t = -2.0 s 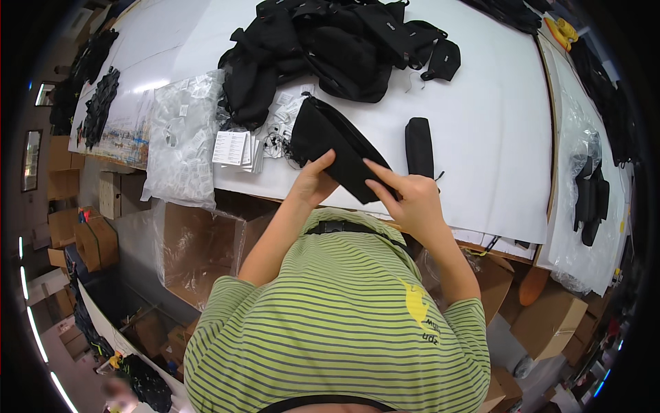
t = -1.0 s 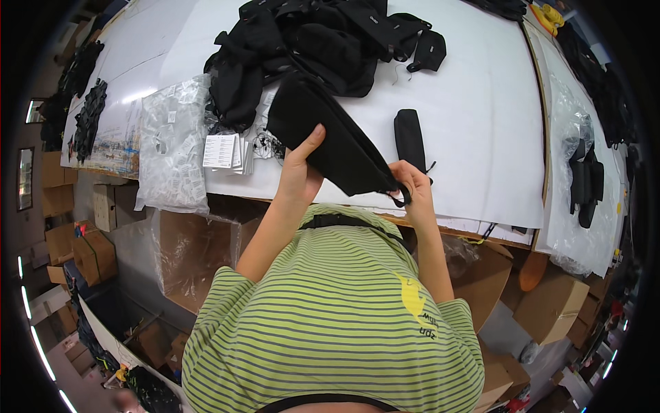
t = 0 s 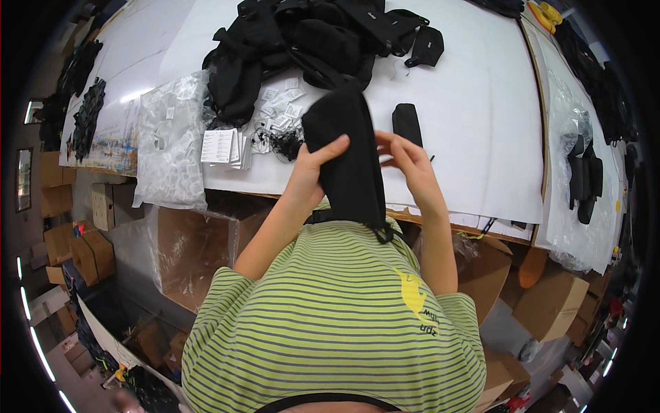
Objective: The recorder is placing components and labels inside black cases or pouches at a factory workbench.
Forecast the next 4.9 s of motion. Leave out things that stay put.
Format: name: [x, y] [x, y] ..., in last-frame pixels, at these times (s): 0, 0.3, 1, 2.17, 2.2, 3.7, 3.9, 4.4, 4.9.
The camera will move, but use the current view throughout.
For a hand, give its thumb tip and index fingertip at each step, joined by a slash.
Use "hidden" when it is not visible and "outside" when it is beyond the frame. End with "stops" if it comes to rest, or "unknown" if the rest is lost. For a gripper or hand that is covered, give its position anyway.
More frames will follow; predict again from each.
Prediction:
black zip pouch: [348, 157] [361, 174] [336, 140] [355, 181] [355, 181] [353, 180] [356, 175] [422, 137] [420, 137]
left hand: [341, 135]/[346, 129] [365, 149]/[366, 142] [325, 103]/[341, 110] [324, 160]/[323, 152] [324, 159]/[322, 154] [319, 158]/[320, 158] [319, 151]/[320, 149] [236, 145]/[213, 135] [234, 148]/[224, 143]
right hand: [386, 147]/[369, 139] [391, 117]/[394, 106] [364, 172]/[368, 168] [391, 179]/[389, 166] [392, 179]/[388, 168] [394, 177]/[396, 170] [399, 169]/[399, 165] [435, 160]/[437, 160] [385, 148]/[385, 145]

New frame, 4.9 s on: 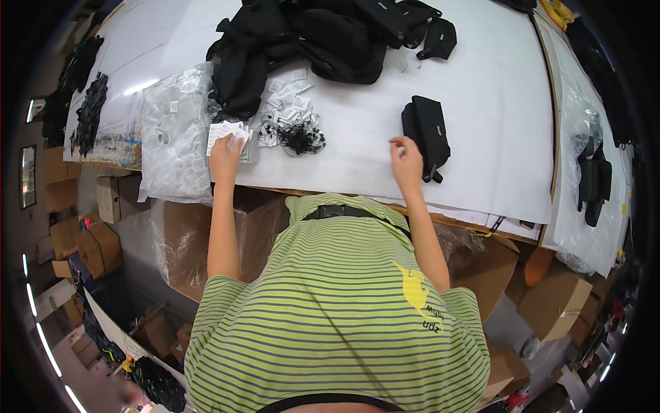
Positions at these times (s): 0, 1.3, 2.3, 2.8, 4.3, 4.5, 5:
black zip pouch: hidden hidden hidden hidden [359, 146] [357, 156] [360, 176]
black and white hang tag: [227, 134] [304, 198] [332, 133] [352, 159] [414, 118] [404, 129] [387, 178]
black tag string: [405, 62] [408, 60] [364, 89] [362, 122] [382, 98] [376, 118] [390, 135]
left hand: [241, 141]/[231, 136] [315, 217]/[314, 207] [340, 149]/[340, 127] [346, 147]/[350, 146] [349, 139]/[348, 133] [354, 155]/[355, 147] [344, 159]/[343, 155]
right hand: [395, 143]/[395, 140] [408, 79]/[409, 76] [351, 141]/[355, 139] [358, 147]/[357, 153] [371, 147]/[373, 143] [368, 160]/[371, 155] [373, 173]/[374, 169]

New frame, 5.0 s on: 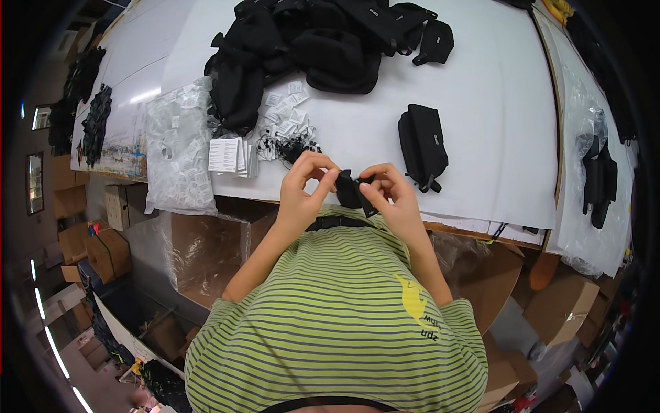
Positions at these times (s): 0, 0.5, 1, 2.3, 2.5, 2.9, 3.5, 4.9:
black zip pouch: [351, 192] hidden hidden [365, 200] [366, 189] [376, 188] [365, 172] [360, 193]
black and white hang tag: [369, 200] [373, 165] [372, 171] [376, 167] [383, 156] [406, 152] [423, 177] [422, 187]
black tag string: [364, 168] [375, 185] [373, 187] [369, 188] [383, 181] [401, 177] [439, 175] [443, 180]
left hand: [334, 176]/[334, 172] [364, 192]/[364, 188] [366, 190]/[361, 191] [356, 184]/[355, 177] [364, 199]/[363, 179] [375, 193]/[372, 172] [351, 174]/[350, 167] [343, 197]/[339, 188]
right hand: [363, 189]/[366, 184] [385, 186]/[387, 178] [380, 187]/[382, 177] [383, 179]/[385, 174] [392, 174]/[395, 169] [410, 171]/[412, 166] [449, 170]/[452, 168] [475, 183]/[464, 169]

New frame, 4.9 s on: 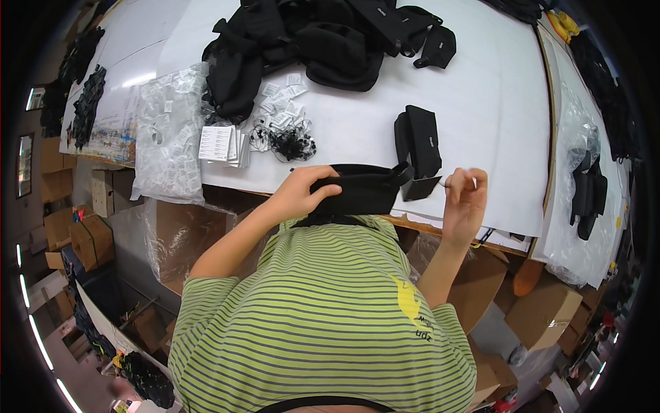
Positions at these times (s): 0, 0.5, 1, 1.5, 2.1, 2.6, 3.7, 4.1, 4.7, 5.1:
black zip pouch: [356, 190] [346, 228] [316, 169] [346, 203] [352, 203] [350, 201] [371, 165] [359, 164] [334, 127] [339, 129]
black and white hang tag: [420, 188] [334, 179] [444, 157] [436, 149] [412, 142] [412, 151] hidden hidden hidden hidden
black tag string: [441, 183] [368, 207] [395, 155] [423, 182] [413, 187] [411, 193] hidden hidden hidden hidden
small white desiccant packet: hidden hidden hidden hidden hidden hidden [293, 92] [356, 137] hidden hidden
left hand: [338, 192]/[335, 183] [321, 234]/[326, 231] [304, 179]/[299, 171] [338, 209]/[333, 202] [339, 208]/[335, 197] [337, 208]/[334, 196] [300, 98]/[297, 91] [349, 132]/[355, 126] [332, 135]/[341, 127] [339, 126]/[349, 123]
right hand: [472, 188]/[462, 173] [336, 214]/[326, 174] [448, 161]/[442, 158] [444, 141]/[429, 147] [428, 130]/[412, 149] [423, 140]/[412, 159] [384, 188]/[393, 184] [370, 181]/[382, 182] [357, 163]/[369, 156] [374, 158]/[378, 161]

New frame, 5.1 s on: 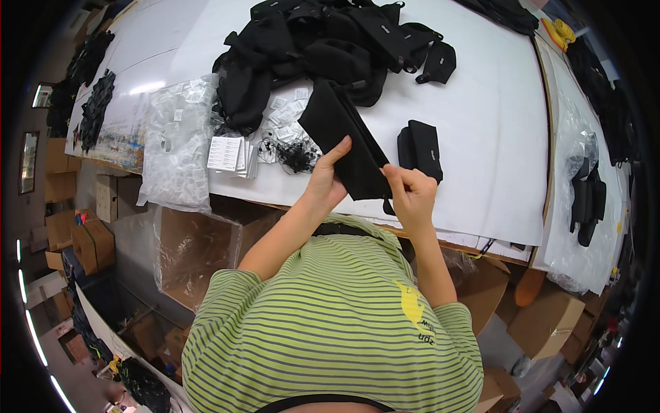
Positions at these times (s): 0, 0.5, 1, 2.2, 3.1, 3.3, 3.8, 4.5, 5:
black zip pouch: [345, 141] [346, 138] [374, 174] [338, 144] [318, 141] [320, 142] [321, 144] [333, 144] [330, 138]
left hand: [345, 139]/[354, 136] [351, 137]/[348, 125] [383, 169]/[382, 159] [336, 127]/[347, 127] [311, 117]/[330, 124] [310, 117]/[329, 125] [314, 119]/[330, 125] [327, 122]/[344, 127] [320, 128]/[338, 129]
right hand: [379, 169]/[382, 173] [393, 162]/[383, 175] [413, 129]/[416, 121] [367, 202]/[370, 195] [350, 214]/[357, 206] [349, 207]/[355, 199] [353, 210]/[352, 206] [354, 211]/[360, 199] [365, 195]/[369, 187]

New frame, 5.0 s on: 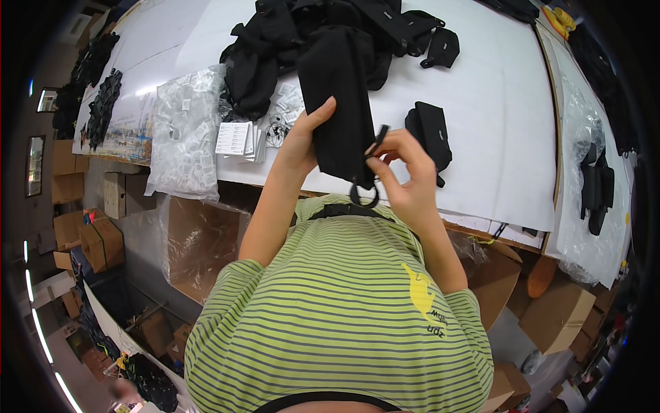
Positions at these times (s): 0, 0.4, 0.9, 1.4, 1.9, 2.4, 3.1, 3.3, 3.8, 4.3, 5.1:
black zip pouch: [433, 136] [433, 136] [433, 136] [433, 136] [433, 136] [433, 136] [427, 138] [444, 142] [453, 146] [456, 148] [456, 150]
black zip pouch: [337, 108] [331, 100] [325, 100] [364, 154] [367, 180] [411, 147] [447, 131] [458, 150] [464, 151] [470, 149] [474, 150]
black zip pouch: [411, 122] [411, 122] [411, 122] [411, 122] [411, 122] [411, 122] [412, 130] [431, 143] [436, 143] [441, 146] [422, 147]
left hand: [326, 101]/[345, 103] [341, 120]/[349, 112] [333, 112]/[340, 107] [322, 144]/[307, 117] [337, 164]/[337, 158] [325, 144]/[332, 133] [413, 146]/[403, 138] [429, 145]/[418, 135] [438, 152]/[421, 134] [457, 167]/[425, 144] [318, 128]/[309, 122]
right hand: [373, 163]/[377, 153] [369, 164]/[374, 157] [382, 166]/[388, 147] [383, 174]/[395, 147] [404, 171]/[401, 169] [430, 162]/[432, 143] [442, 152]/[453, 142] [449, 162]/[455, 157] [461, 166]/[466, 160] [464, 168]/[473, 158] [483, 167]/[493, 159]

